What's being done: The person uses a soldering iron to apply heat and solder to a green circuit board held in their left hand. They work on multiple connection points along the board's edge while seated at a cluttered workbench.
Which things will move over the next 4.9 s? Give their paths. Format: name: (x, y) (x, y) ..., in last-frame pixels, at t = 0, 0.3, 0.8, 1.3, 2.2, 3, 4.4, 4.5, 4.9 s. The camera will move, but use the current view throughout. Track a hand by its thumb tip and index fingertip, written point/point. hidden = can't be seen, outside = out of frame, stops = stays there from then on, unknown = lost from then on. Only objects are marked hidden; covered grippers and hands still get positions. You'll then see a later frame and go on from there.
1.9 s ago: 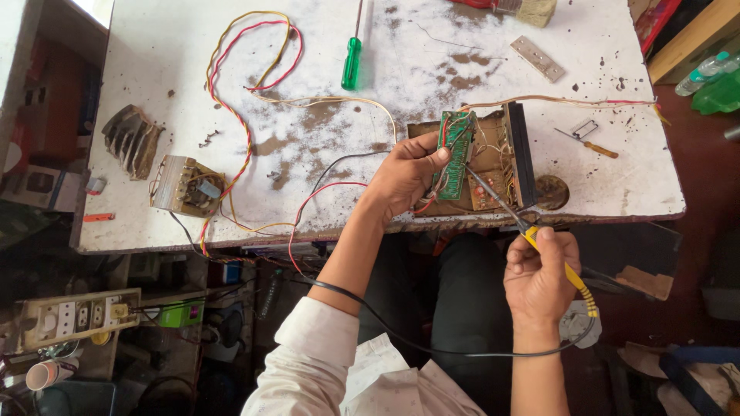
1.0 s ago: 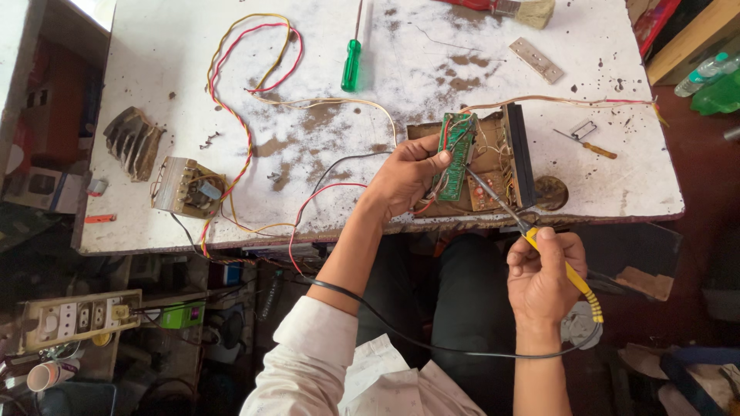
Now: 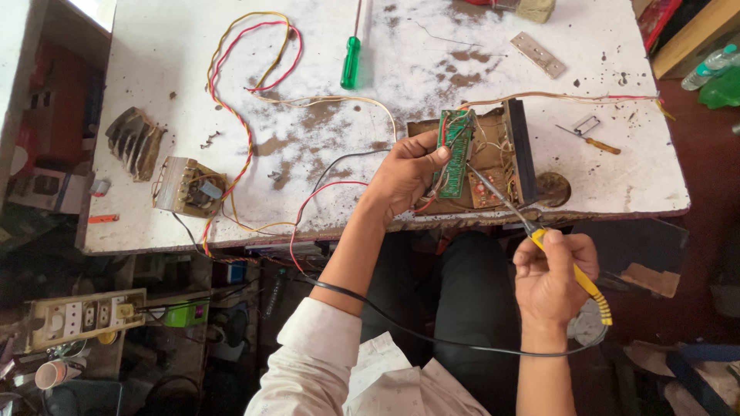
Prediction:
yellow soldering iron: (539, 237) (533, 234) (527, 235) (592, 252) (534, 232) (517, 240) (536, 231) stops
right hand: (555, 235)/(556, 246) (549, 231)/(553, 243) (541, 232)/(545, 243) (617, 252)/(608, 264) (551, 228)/(551, 241) (528, 241)/(531, 246) (551, 228)/(552, 240) stops

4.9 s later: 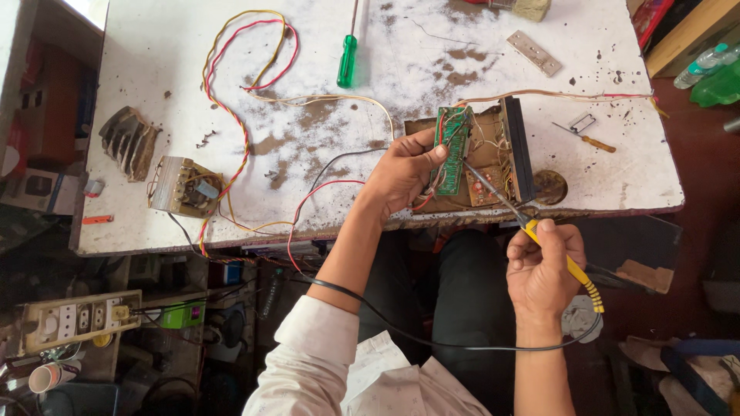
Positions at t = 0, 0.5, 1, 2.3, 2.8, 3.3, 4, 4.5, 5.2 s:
yellow soldering iron: (532, 229) (521, 238) (609, 249) (535, 232) (536, 228) (541, 243) (537, 234) (531, 230) (529, 231)
right hand: (548, 223)/(548, 236) (533, 237)/(536, 246) (634, 246)/(614, 253) (554, 227)/(553, 241) (553, 223)/(551, 235) (558, 244)/(559, 256) (552, 231)/(555, 242) (547, 227)/(548, 238) (545, 227)/(545, 239)

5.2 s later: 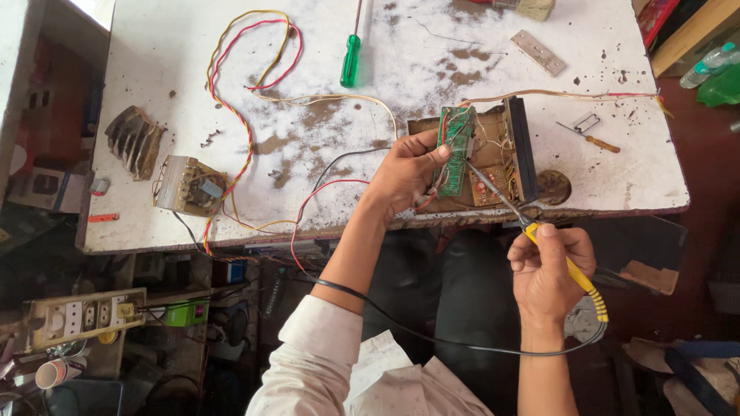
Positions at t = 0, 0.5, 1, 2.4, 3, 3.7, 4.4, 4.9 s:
yellow soldering iron: (532, 231) (567, 247) (559, 241) hidden (536, 236) (531, 232) (520, 239) (621, 255)
right hand: (548, 227)/(548, 240) (589, 248)/(585, 255) (577, 241)/(580, 248) (618, 241)/(602, 254) (552, 233)/(550, 239) (546, 229)/(544, 236) (535, 240)/(536, 244) (641, 255)/(620, 264)

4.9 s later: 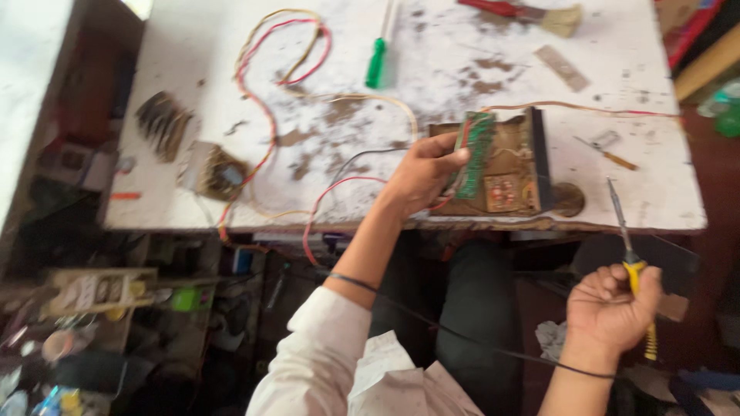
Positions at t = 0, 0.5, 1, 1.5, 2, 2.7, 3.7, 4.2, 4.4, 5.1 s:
yellow soldering iron: (634, 268) (591, 216) (556, 172) (584, 234) (557, 247) (546, 242) (566, 257) (579, 258) (553, 244) (541, 245)
green circuit board: (474, 155) (484, 149) (487, 146) (495, 150) (475, 156) stops
left hand: (466, 154)/(479, 136) (475, 148)/(485, 141) (478, 145)/(486, 140) (486, 146)/(496, 137) (467, 152)/(480, 139) stops
right hand: (654, 269)/(632, 277) (615, 260)/(601, 268) (588, 248)/(587, 264) (600, 254)/(591, 255) (573, 246)/(570, 252) (563, 239)/(560, 247) (582, 260)/(578, 265) (601, 259)/(597, 262) (568, 244)/(568, 249) (555, 242)/(554, 248)

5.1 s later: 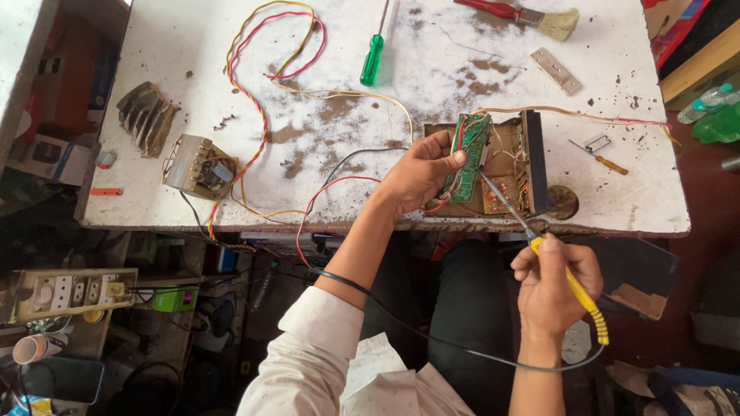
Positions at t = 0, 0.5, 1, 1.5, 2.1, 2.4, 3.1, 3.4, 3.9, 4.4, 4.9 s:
yellow soldering iron: (536, 245) (614, 268) (548, 245) (542, 240) (530, 247) (601, 263) (541, 242) (542, 241) (533, 245) (634, 267) (544, 245)
right hand: (551, 242)/(549, 247) (632, 263)/(612, 268) (565, 244)/(565, 252) (560, 238)/(557, 245) (545, 248)/(544, 251) (619, 259)/(607, 264) (559, 240)/(559, 248) (558, 238)/(558, 247) (544, 245)/(546, 246) (655, 265)/(636, 272) (562, 245)/(561, 253)

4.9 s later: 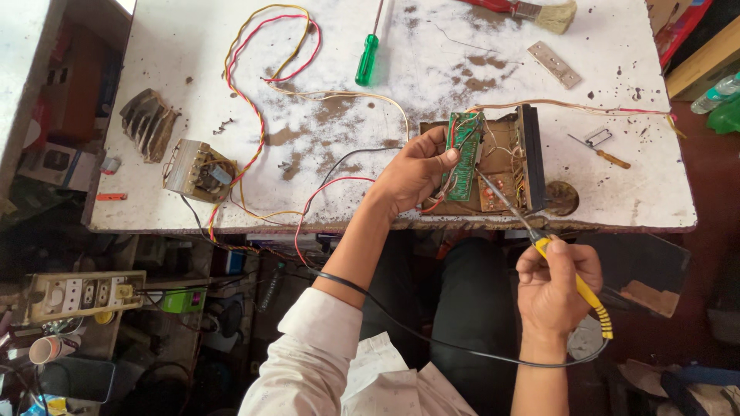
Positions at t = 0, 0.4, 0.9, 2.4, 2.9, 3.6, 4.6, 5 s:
yellow soldering iron: (542, 245) (538, 243) (523, 246) (537, 241) (536, 243) (521, 247) (546, 248) (536, 244)
right hand: (560, 245)/(559, 253) (553, 242)/(552, 251) (536, 247)/(537, 253) (553, 239)/(550, 247) (552, 241)/(551, 250) (534, 249)/(536, 250) (561, 247)/(564, 256) (551, 242)/(553, 250)

